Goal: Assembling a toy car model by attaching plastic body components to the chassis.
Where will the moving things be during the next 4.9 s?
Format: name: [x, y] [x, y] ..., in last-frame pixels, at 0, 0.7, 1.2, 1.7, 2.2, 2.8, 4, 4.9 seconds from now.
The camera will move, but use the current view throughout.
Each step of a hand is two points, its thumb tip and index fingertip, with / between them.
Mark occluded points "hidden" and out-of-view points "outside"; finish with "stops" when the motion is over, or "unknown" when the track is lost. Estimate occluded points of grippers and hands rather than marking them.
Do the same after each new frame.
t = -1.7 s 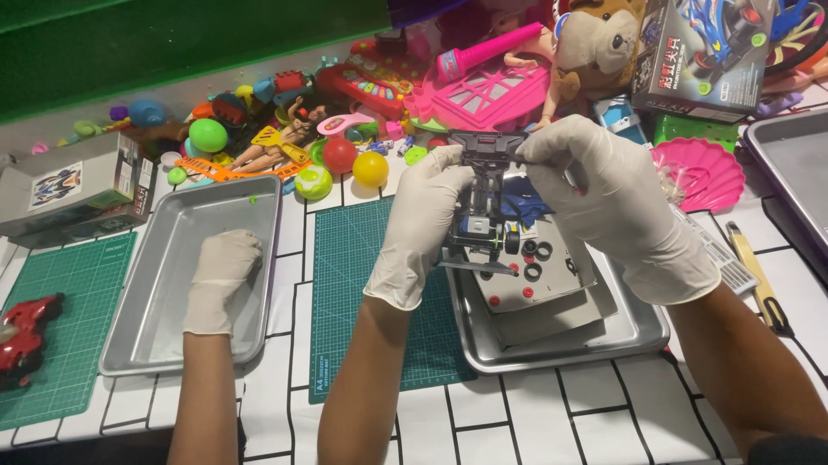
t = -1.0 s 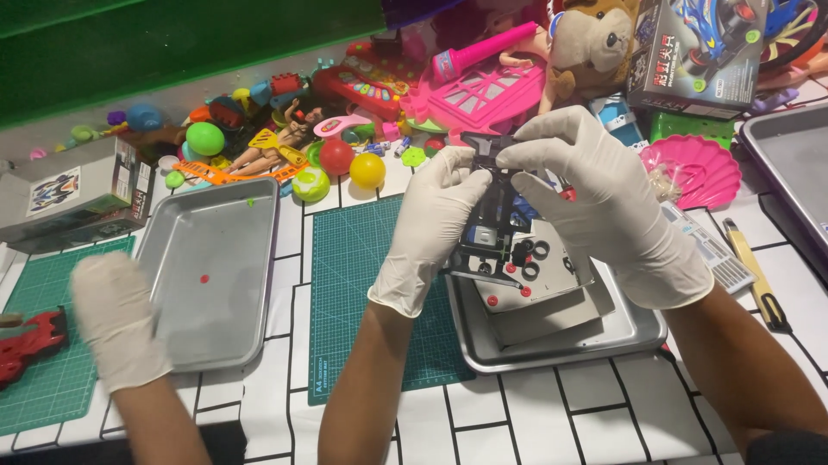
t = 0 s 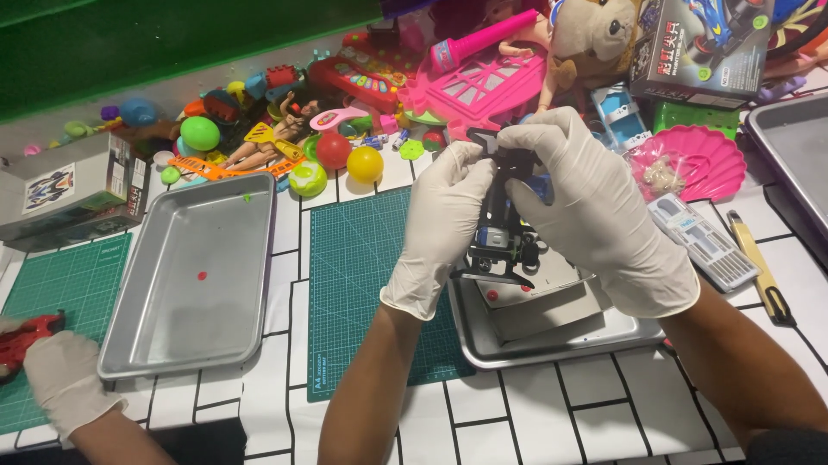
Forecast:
left hand: [491, 163]/[492, 154] [496, 168]/[499, 161] [495, 171]/[494, 156] [483, 174]/[487, 182] [476, 172]/[482, 184] [470, 169]/[488, 178] [460, 166]/[487, 158] [477, 158]/[493, 158]
right hand: [518, 181]/[507, 137] [521, 172]/[513, 132] [535, 151]/[526, 132] [527, 159]/[524, 150] [517, 169]/[509, 170] [520, 166]/[507, 176] [513, 157]/[505, 167] [511, 169]/[504, 176]

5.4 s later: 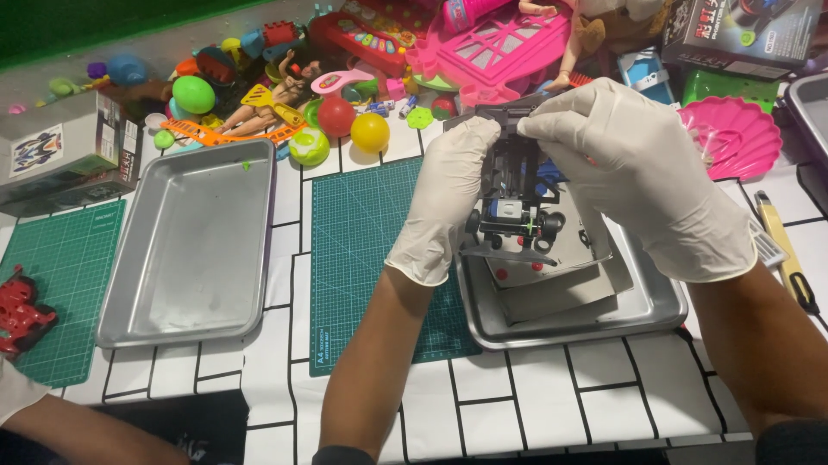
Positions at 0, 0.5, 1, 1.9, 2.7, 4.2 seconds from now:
left hand: [495, 124]/[503, 134] [498, 125]/[502, 137] [490, 124]/[494, 141] [488, 123]/[488, 145] [482, 122]/[499, 126] [502, 118]/[510, 128]
right hand: [541, 127]/[523, 131] [536, 125]/[522, 128] [528, 128]/[524, 112] [531, 124]/[528, 115] [521, 127]/[520, 114] [535, 131]/[527, 117]

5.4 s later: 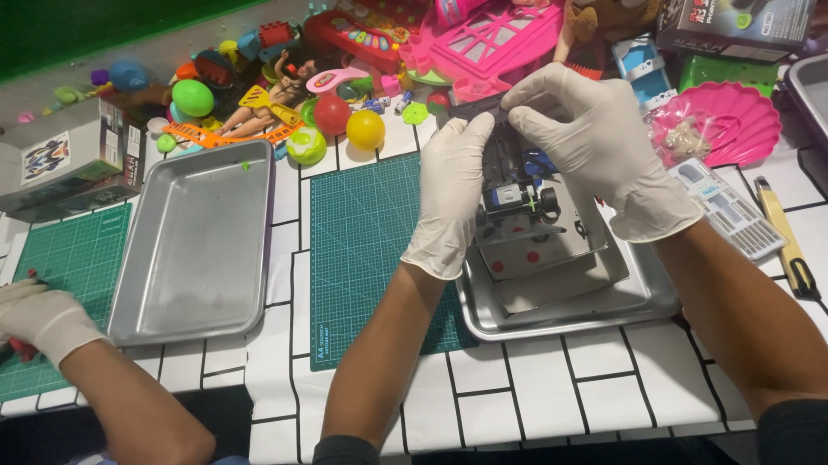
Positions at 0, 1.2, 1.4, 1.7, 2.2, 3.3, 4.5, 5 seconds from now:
black toy car chassis: [508, 172] [515, 171] [510, 171] [518, 172] [519, 175] [515, 171] [519, 172] [481, 198]
left hand: [489, 114]/[459, 150] [488, 118]/[484, 143] [481, 119]/[475, 146] [491, 120]/[489, 140] [498, 117]/[483, 147] [493, 118]/[489, 141] [506, 139]/[502, 129] [470, 170]/[456, 147]
right hand: [514, 115]/[512, 107] [534, 104]/[537, 90] [562, 78]/[568, 97] [525, 102]/[560, 151] [521, 102]/[565, 143] [523, 147]/[532, 111] [561, 116]/[549, 112] [576, 143]/[571, 133]

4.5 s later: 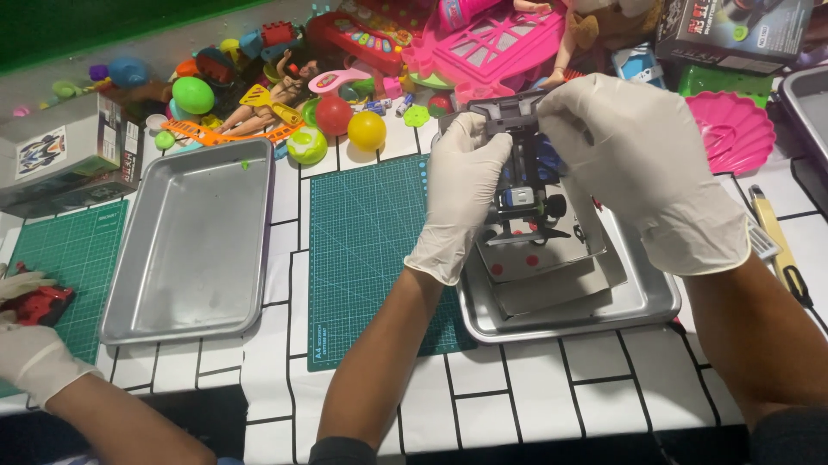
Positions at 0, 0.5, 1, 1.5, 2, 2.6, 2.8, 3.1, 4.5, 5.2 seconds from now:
black toy car chassis: [517, 171] [479, 195] [432, 252] [429, 252] [432, 251] [432, 244] [433, 242] [449, 242] [439, 240] [435, 235]
blue toy car body shell: [550, 158] [550, 158] [550, 158] [550, 158] [550, 158] [489, 164] [485, 170] [453, 180] [380, 235] [367, 236]
left hand: [505, 138]/[502, 128] [470, 168]/[455, 145] [418, 229]/[431, 216] [416, 235]/[426, 217] [420, 233]/[430, 217] [421, 229]/[429, 210] [421, 226]/[425, 203] [431, 225]/[440, 204] [433, 222]/[438, 200] [428, 221]/[432, 206]
right hand: [559, 116]/[548, 112] [573, 142]/[569, 132] [530, 193]/[529, 194] [551, 180]/[541, 172] [555, 169]/[553, 164] [540, 163]/[538, 138] [543, 156]/[544, 145] [546, 144]/[543, 132] [463, 266]/[449, 250] [455, 273]/[442, 251]

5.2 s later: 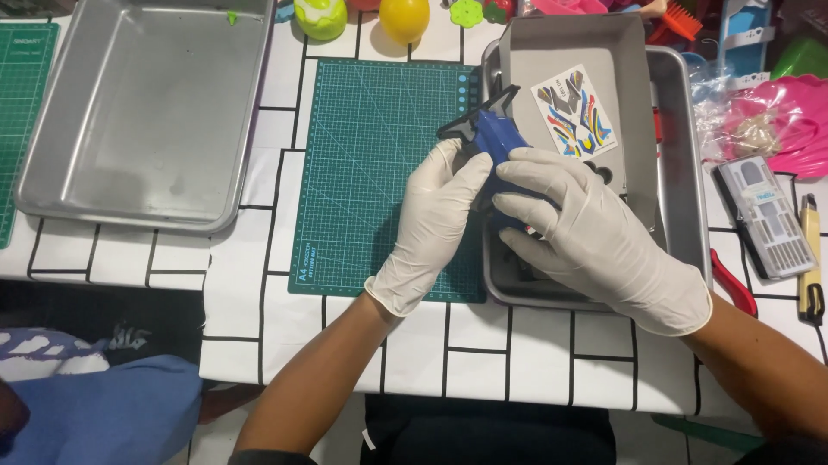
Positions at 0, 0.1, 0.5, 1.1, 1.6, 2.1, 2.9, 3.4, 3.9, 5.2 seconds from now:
black toy car chassis: [486, 174] [485, 172] [483, 172] [476, 173] [477, 172] [478, 171] [485, 170] [489, 160] stops
blue toy car body shell: [507, 161] [506, 159] [499, 156] [489, 168] [488, 167] [489, 166] [491, 164] [492, 154] [497, 149] [490, 153]
left hand: [485, 154]/[491, 137] [485, 155]/[488, 135] [483, 153]/[484, 131] [466, 143]/[475, 116] [466, 141]/[476, 121] [470, 140]/[480, 124] [481, 153]/[480, 129] [503, 175]/[473, 117] [492, 170]/[468, 111] [506, 171]/[480, 114]
right hand: [501, 226]/[501, 198] [500, 226]/[502, 197] [501, 233]/[496, 202] [526, 228]/[511, 178] [526, 218]/[512, 173] [522, 216]/[514, 172] [520, 218]/[513, 171] [523, 206]/[521, 167] stops

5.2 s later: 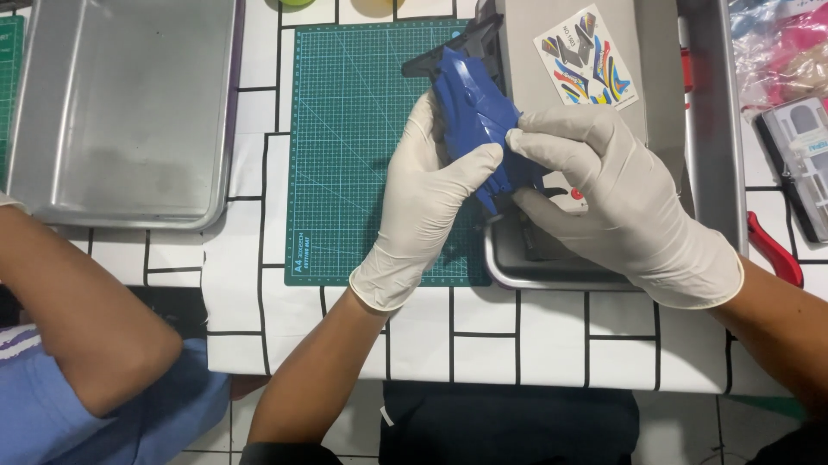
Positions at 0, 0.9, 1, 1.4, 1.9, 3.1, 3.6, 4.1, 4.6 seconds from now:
black toy car chassis: [484, 129] [482, 123] [482, 124] [482, 127] [457, 115] [487, 127] [492, 127] [485, 125] [485, 119]
blue toy car body shell: [481, 124] [481, 121] [482, 120] [479, 120] [464, 114] [494, 119] [505, 108] outside [589, 26]
left hand: [498, 146]/[468, 78] [500, 145]/[467, 89] [500, 146]/[467, 87] [499, 146]/[465, 85] [474, 130]/[444, 79] [486, 155]/[458, 78] [497, 163]/[453, 73] [496, 159]/[442, 75] [489, 153]/[437, 64]
right hand: [525, 184]/[517, 138] [519, 177]/[518, 140] [520, 179]/[521, 139] [517, 189]/[519, 140] [588, 128]/[578, 116] [535, 187]/[537, 103] [530, 177]/[544, 82] [672, 57]/outside [605, 55]/[611, 18]

